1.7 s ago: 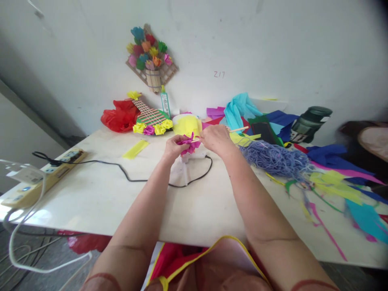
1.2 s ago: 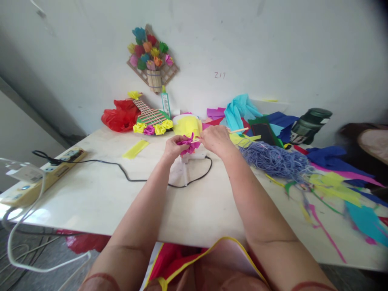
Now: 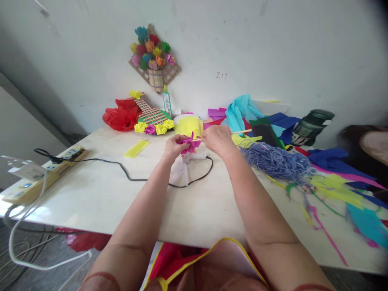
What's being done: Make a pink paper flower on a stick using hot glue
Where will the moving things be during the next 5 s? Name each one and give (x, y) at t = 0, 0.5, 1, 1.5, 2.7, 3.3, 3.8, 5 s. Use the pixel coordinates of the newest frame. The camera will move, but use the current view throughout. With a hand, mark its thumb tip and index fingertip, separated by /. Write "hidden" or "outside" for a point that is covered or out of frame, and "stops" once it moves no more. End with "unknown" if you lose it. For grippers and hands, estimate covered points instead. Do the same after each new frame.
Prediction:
pink paper flower: (190, 145) (190, 145) (192, 143) (194, 142) (194, 145) (195, 146) (198, 150) (199, 148)
thin wooden stick: (221, 135) (224, 135) (214, 132) (214, 132) (212, 135) stops
left hand: (193, 144)/(188, 140) (192, 144)/(187, 140) (191, 142)/(187, 137) (188, 134)/(189, 136) (191, 135)/(187, 144) (193, 135)/(186, 145) (196, 139)/(191, 149) (190, 147)/(188, 151)
right hand: (203, 136)/(205, 138) (205, 135)/(206, 136) (203, 132)/(207, 135) (200, 135)/(206, 137) (198, 137)/(202, 138) (196, 134)/(205, 139) (195, 141)/(206, 143) (200, 140)/(209, 141)

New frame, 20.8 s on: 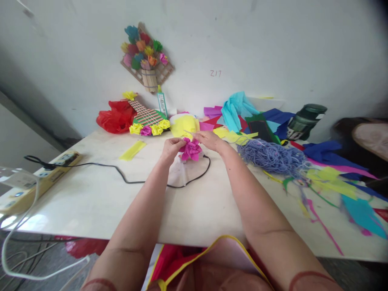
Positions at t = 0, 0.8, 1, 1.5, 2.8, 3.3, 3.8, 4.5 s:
right hand: (191, 135)/(195, 142) (191, 143)/(185, 143) (190, 144)/(185, 143) (191, 143)/(184, 142) (191, 143)/(183, 141) (191, 143)/(183, 142) (188, 141)/(188, 145) (190, 142)/(191, 146)

